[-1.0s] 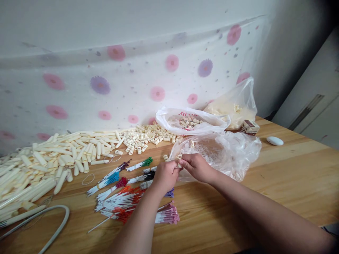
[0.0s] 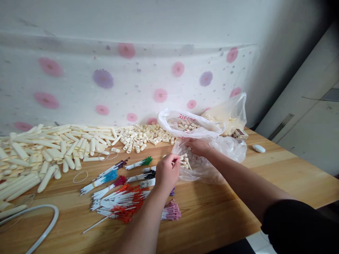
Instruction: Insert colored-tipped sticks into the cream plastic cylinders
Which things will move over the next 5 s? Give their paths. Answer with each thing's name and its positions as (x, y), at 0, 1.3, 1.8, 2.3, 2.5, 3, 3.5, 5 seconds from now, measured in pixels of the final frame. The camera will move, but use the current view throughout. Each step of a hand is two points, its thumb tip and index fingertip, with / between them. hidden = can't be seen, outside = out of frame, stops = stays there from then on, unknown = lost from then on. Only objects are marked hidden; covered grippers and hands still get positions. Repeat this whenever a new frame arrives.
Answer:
short cream plastic cylinder: (174, 162) (177, 163) (188, 165) (188, 169) (188, 168) (182, 163) hidden (187, 166)
left hand: (177, 160)/(180, 161) (183, 162)/(182, 157) (197, 167)/(196, 158) (195, 166)/(198, 160) (193, 166)/(193, 156) (185, 160)/(188, 160) unknown

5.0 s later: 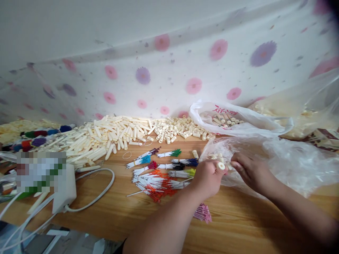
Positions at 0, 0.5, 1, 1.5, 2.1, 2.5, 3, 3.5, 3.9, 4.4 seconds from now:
short cream plastic cylinder: (221, 166) (223, 169) (221, 167) (219, 165) (216, 164) (214, 163) (217, 165) (213, 158) (217, 160) (218, 160)
left hand: (226, 166)/(228, 175) (224, 165)/(224, 172) (221, 164)/(223, 171) (220, 163)/(221, 171) (220, 162)/(219, 171) (217, 160)/(217, 169) (212, 162)/(217, 163) (219, 159)/(215, 165) (221, 163)/(221, 165) (222, 165)/(222, 164)
right hand: (231, 164)/(235, 169) (229, 162)/(237, 173) (228, 162)/(233, 172) (227, 161)/(230, 169) (225, 160)/(229, 168) (226, 160)/(230, 167) (228, 157)/(231, 165) (241, 156)/(239, 156) (238, 159)/(239, 162) (234, 153)/(232, 155)

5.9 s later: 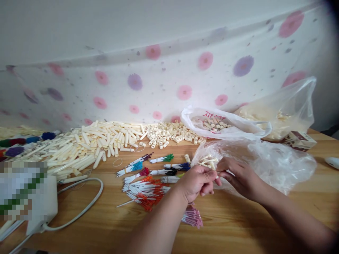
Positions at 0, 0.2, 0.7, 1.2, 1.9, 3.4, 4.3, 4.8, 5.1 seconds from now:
short cream plastic cylinder: (216, 174) (214, 174) (215, 172) (216, 173) (214, 171) (213, 171) (207, 167) (202, 179) hidden
left hand: (218, 171)/(220, 186) (216, 170)/(218, 187) (221, 175)/(219, 183) (222, 177)/(217, 177) (222, 175)/(216, 175) (222, 176)/(217, 175) (209, 170)/(208, 172) (199, 187)/(201, 190) (137, 179)/(142, 178)
right hand: (220, 174)/(221, 178) (226, 173)/(224, 175) (222, 178)/(219, 177) (217, 171)/(222, 178) (216, 170)/(218, 175) (216, 171)/(218, 176) (209, 165)/(213, 172) (209, 175)/(216, 182) (235, 155)/(239, 159)

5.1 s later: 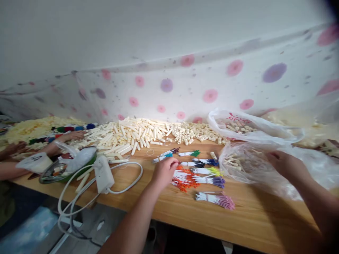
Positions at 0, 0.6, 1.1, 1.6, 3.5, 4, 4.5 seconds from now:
long cream plastic tube: hidden hidden (148, 135) (185, 145) (232, 178) (210, 160) (211, 161)
left hand: (176, 163)/(178, 164) (154, 143)/(157, 142) (153, 139)/(152, 138) (190, 145)/(187, 143) (231, 178)/(224, 177) (217, 164)/(209, 167) (216, 164)/(209, 168)
right hand: (264, 154)/(268, 159) (250, 154)/(250, 152) (198, 142)/(193, 139) (203, 138)/(200, 139) (214, 143)/(211, 146) unknown

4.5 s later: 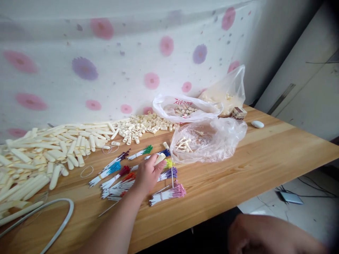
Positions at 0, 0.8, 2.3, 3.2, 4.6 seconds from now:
left hand: (164, 161)/(159, 167) (164, 162)/(161, 165) (163, 162)/(164, 159) (161, 162)/(161, 158) (162, 162)/(161, 162)
right hand: (239, 251)/outside (174, 132)/(173, 132) (169, 151)/(176, 157) (169, 155)/(171, 155) (168, 153)/(174, 156)

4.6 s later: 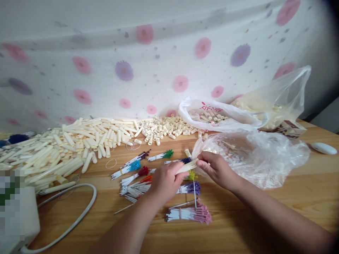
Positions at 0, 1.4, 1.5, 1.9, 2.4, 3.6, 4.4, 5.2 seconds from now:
long cream plastic tube: (185, 168) (187, 169) (192, 175) (191, 173) (191, 173) (190, 170) (187, 175) (170, 155)
small cream plastic connector: (196, 162) (197, 163) (205, 171) (200, 169) hidden hidden hidden hidden
left hand: (185, 172)/(184, 171) (189, 174)/(184, 180) (194, 181)/(189, 188) (193, 178)/(188, 181) (192, 177)/(187, 178) (191, 175)/(185, 175) (196, 177)/(197, 178) (169, 161)/(168, 159)
right hand: (196, 163)/(200, 168) (199, 167)/(197, 167) (203, 175)/(202, 172) (199, 160)/(206, 172) (197, 158)/(206, 172) (192, 156)/(199, 169) (196, 176)/(184, 168) (173, 154)/(171, 151)

